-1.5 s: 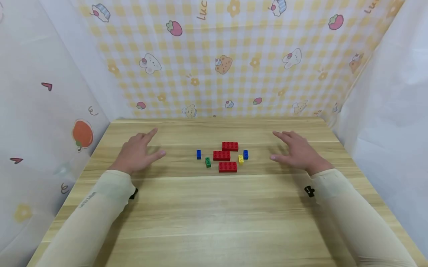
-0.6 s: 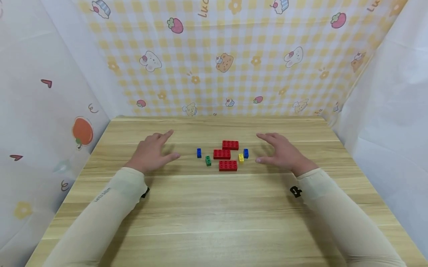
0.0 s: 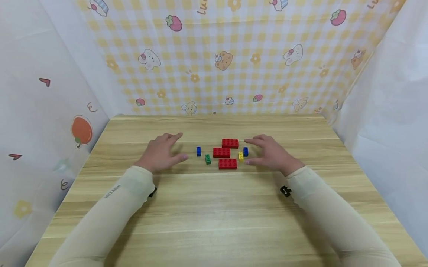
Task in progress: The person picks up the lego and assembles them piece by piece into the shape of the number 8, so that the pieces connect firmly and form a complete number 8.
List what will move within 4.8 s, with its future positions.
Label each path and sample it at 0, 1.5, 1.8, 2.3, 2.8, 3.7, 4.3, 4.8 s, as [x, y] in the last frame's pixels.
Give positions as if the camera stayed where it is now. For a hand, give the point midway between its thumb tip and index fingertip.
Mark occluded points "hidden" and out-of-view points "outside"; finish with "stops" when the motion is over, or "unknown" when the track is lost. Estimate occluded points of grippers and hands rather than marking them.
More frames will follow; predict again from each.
left hand: [181, 145] [193, 147] [193, 148] [195, 150] [196, 151] [195, 151] [197, 150] [204, 152]
right hand: [243, 152] [233, 165] stops

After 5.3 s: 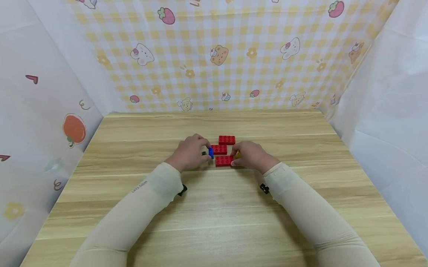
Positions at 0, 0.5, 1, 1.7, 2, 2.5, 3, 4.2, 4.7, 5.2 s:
small blue lego brick: [211, 152] [215, 155] [216, 156] stops
left hand: [208, 154] [212, 157] [214, 159] stops
right hand: [230, 162] [230, 162] [230, 163] [230, 162] [230, 162] [230, 162] [230, 162] [230, 162] [230, 162] [234, 153]

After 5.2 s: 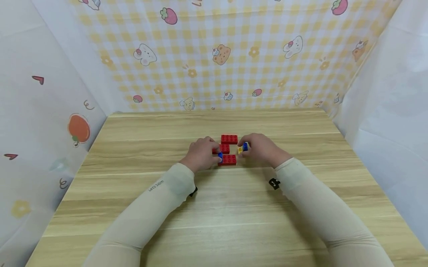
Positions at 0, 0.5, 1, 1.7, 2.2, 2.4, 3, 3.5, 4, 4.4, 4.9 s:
small blue lego brick: [245, 147] [245, 147] [245, 147] [245, 147] [245, 147] [245, 147] [244, 145] [242, 147] [239, 150] [236, 152] [235, 154]
right hand: [237, 152] [242, 147] [244, 147] [244, 148] [243, 148] [243, 149] [243, 146] [241, 149] [237, 152] [235, 154] [234, 157]

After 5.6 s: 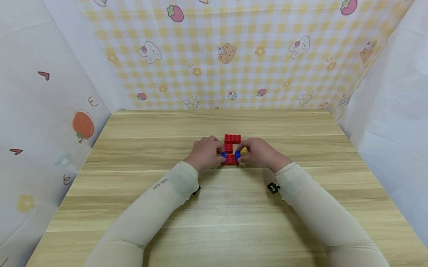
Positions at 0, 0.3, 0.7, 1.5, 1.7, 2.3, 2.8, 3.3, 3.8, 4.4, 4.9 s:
left hand: [221, 158] [221, 158] [221, 158] [221, 158] [221, 158] [221, 158] [221, 158] [222, 158] [220, 154] [216, 144] [217, 145]

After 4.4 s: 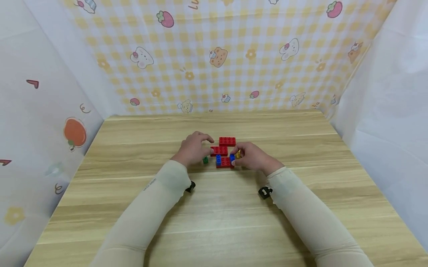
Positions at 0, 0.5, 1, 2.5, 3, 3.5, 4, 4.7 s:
left hand: [211, 147] [211, 148] [212, 150] [212, 151] [212, 148] [212, 148] [214, 151] [217, 155]

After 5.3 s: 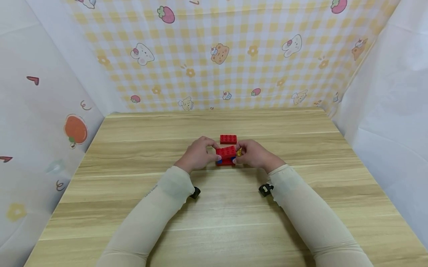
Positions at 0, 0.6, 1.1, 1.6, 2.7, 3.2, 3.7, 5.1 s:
left hand: [218, 155] [218, 156] [218, 156] [219, 157] [219, 156] [219, 157] [212, 150] [204, 157]

